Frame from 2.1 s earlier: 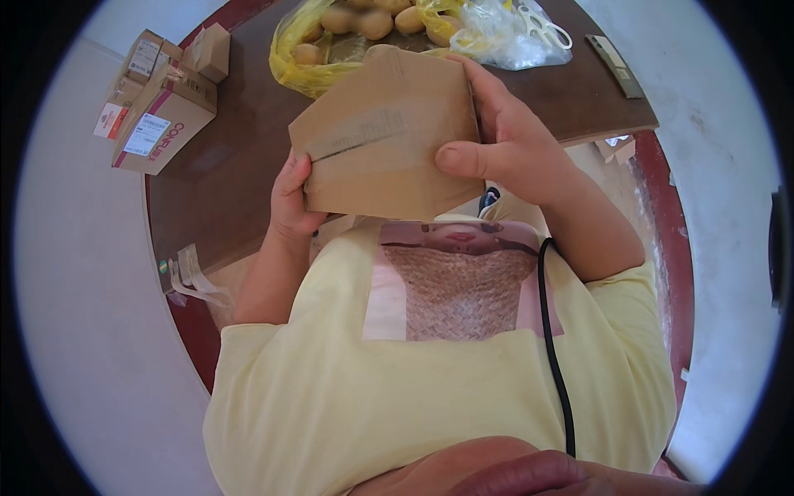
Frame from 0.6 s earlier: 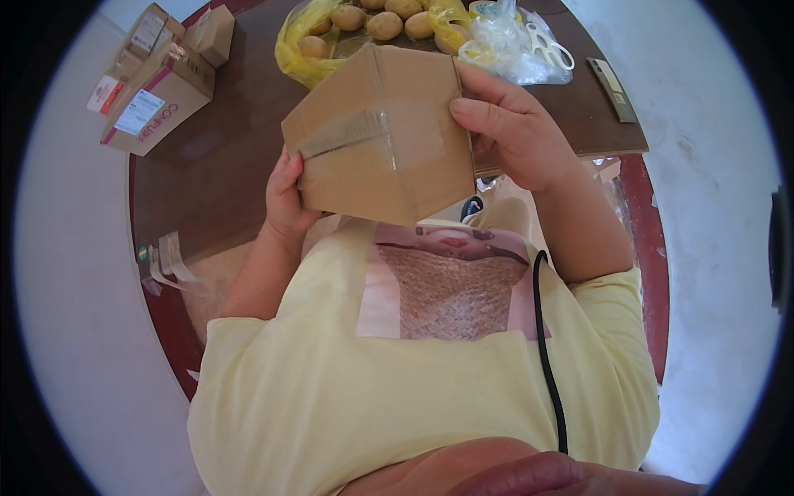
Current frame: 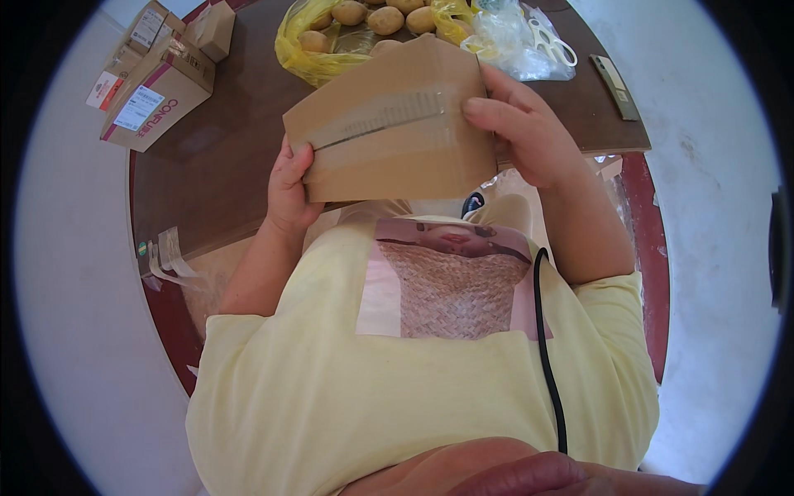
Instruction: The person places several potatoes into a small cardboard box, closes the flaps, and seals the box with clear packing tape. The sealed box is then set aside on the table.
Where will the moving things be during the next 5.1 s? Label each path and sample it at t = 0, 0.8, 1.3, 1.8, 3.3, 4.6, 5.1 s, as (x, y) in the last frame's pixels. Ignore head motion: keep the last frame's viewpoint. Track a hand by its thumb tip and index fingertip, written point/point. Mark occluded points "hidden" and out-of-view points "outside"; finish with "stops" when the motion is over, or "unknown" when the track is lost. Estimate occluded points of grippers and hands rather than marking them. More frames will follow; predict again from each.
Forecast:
taped small cardboard box: (390, 124) (415, 133) (415, 131) (416, 134) (424, 132) (420, 118) (426, 124)
left hand: (305, 145)/(312, 118) (353, 131)/(329, 84) (350, 129)/(347, 88) (355, 129)/(377, 89) (470, 118)/(481, 58) (358, 179)/(372, 107) (363, 174)/(380, 110)
right hand: (470, 108)/(441, 70) (497, 126)/(480, 94) (495, 111)/(476, 97) (494, 114)/(474, 95) (496, 119)/(476, 90) (489, 103)/(464, 88) (487, 110)/(480, 103)

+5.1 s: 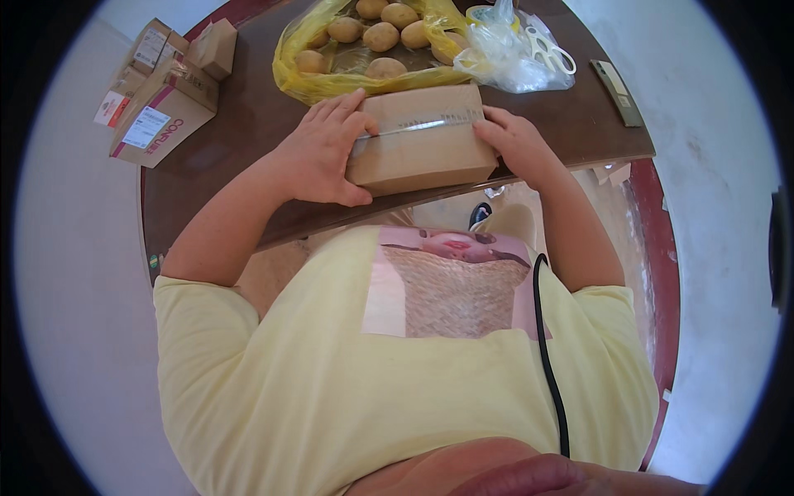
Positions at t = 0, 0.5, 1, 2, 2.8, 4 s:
taped small cardboard box: (416, 139) (374, 80) (203, 1) (191, 37) (195, 41) (195, 45)
left hand: (356, 191)/(369, 127) (308, 149)/(315, 69) outside/(196, 1) (194, 33)/(188, 42) (187, 56)/(182, 61) (224, 18)/(228, 3)
right hand: (476, 121)/(470, 114) (510, 139)/(510, 122) (507, 149)/(506, 128) stops

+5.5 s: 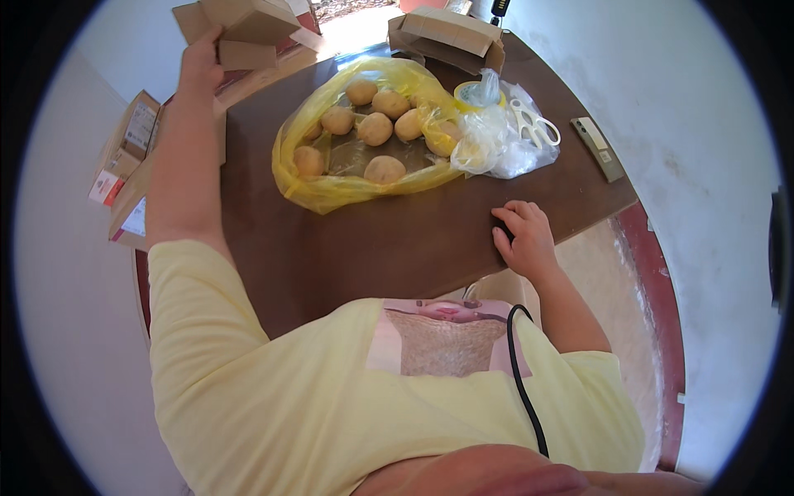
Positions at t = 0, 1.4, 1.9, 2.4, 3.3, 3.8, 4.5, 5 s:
open small cardboard box: (248, 29) (329, 273) (328, 255) (335, 239) (354, 241) stops
thin clear plastic bag: hidden hidden hidden hidden (483, 135) (478, 128) (476, 125) (469, 107)
left hand: (211, 30)/(222, 28) (388, 287)/(377, 239) (341, 280)/(321, 253) (323, 279)/(318, 212) (356, 226)/(372, 177) (474, 128)/(465, 105) (495, 100)/(487, 103) (478, 69)/(482, 74)
right hand: (498, 231)/(497, 213) (482, 240)/(475, 220) (384, 260)/(361, 222) (395, 262)/(363, 195) (501, 118)/(510, 117) (488, 102)/(483, 104) (492, 106)/(480, 100) (485, 110)/(477, 108)

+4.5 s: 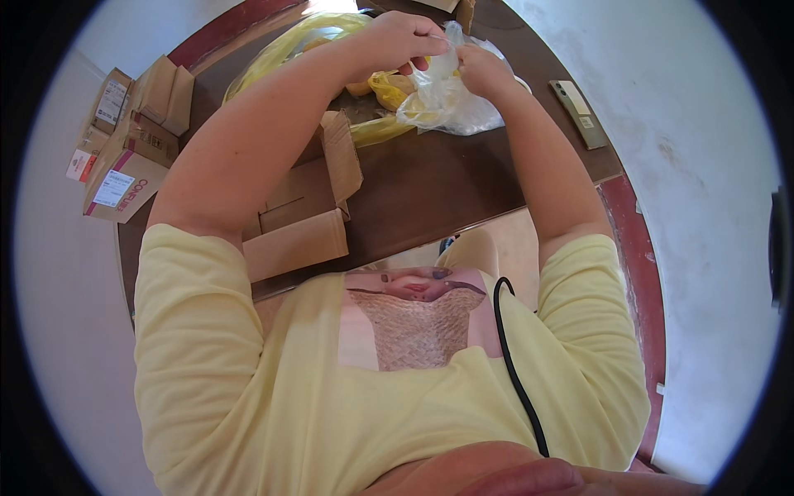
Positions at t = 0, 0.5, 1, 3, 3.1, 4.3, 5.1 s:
thin clear plastic bag: (437, 81) (426, 61) (379, 71) (312, 267) (308, 266) (472, 235) (483, 250)
left hand: (448, 50)/(443, 55) (416, 12)/(425, 20) (365, 17)/(370, 35) (388, 432)/(347, 402) (397, 429)/(358, 401) (377, 242)/(401, 217) (353, 203)/(366, 209)
right hand: (458, 62)/(446, 57) (451, 67)/(444, 65) (408, 90)/(416, 84) (317, 265)/(302, 187) (297, 261)/(282, 182) (544, 156)/(539, 153) (597, 166)/(581, 153)

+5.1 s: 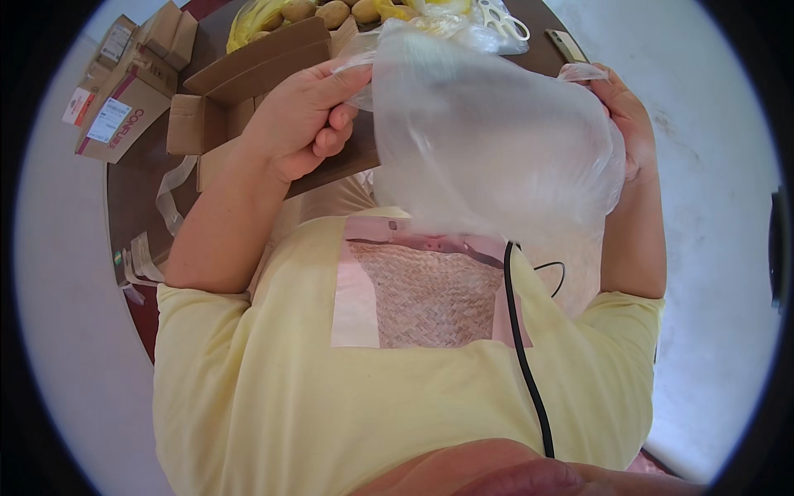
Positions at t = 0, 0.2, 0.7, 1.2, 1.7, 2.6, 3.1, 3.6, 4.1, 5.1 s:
thin clear plastic bag: (490, 139) (484, 157) (457, 152) (481, 185) (453, 216) (421, 80) (406, 77) (414, 80) (420, 86) (423, 84)
left hand: (364, 69)/(375, 80) (363, 66)/(370, 73) (349, 81)/(367, 79) (378, 116)/(403, 124) (387, 106)/(407, 84) (366, 122)/(393, 81) (307, 82)/(309, 44) (322, 99)/(352, 77) (348, 109)/(367, 78) (365, 101)/(387, 63)
right hand: (593, 72)/(578, 62) (602, 86)/(585, 79) (561, 96)/(548, 88) (555, 105)/(547, 93) (613, 234)/(602, 210) (468, 125)/(449, 117) (494, 89)/(477, 82) (502, 84)/(484, 67) (479, 110)/(498, 53) (488, 113)/(465, 46)

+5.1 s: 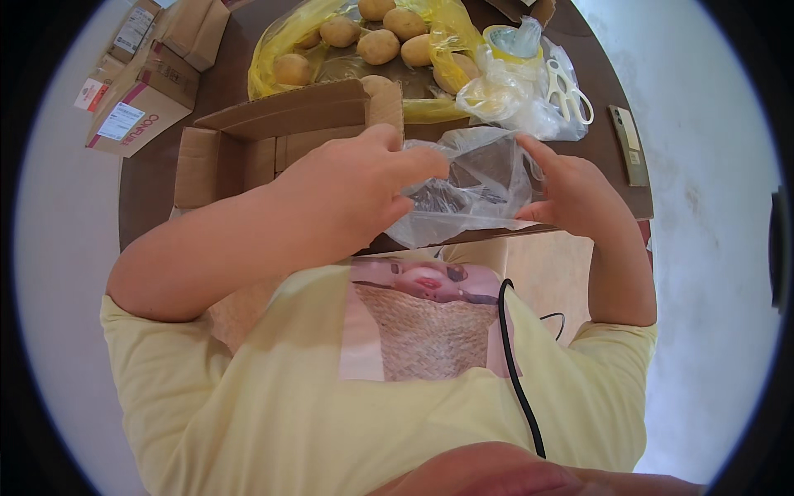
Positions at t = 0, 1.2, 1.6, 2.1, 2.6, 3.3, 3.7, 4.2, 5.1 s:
thin clear plastic bag: (465, 184) (468, 210) (466, 209) (444, 202) (425, 197) (449, 153) (446, 144) (441, 155) (488, 196)
potato: (377, 86) (374, 81) (370, 81) (447, 157) (437, 191) (425, 164) (429, 190) (427, 209) (456, 341)
left hand: (396, 208)/(431, 166) (421, 188)/(441, 154) (419, 187)/(438, 155) (412, 155)/(434, 136) (411, 162)/(432, 141) (403, 112)/(419, 83) (399, 51)/(420, 39) (494, 16)/(518, 41) (499, 245)/(523, 186)
right hand: (526, 216)/(523, 131) (407, 82)/(350, 77) (397, 93)/(357, 67) (521, 178)/(422, 110) (434, 217)/(431, 161) (513, 148)/(517, 153) (583, 75)/(570, 56) (443, 72)/(440, 26) outside

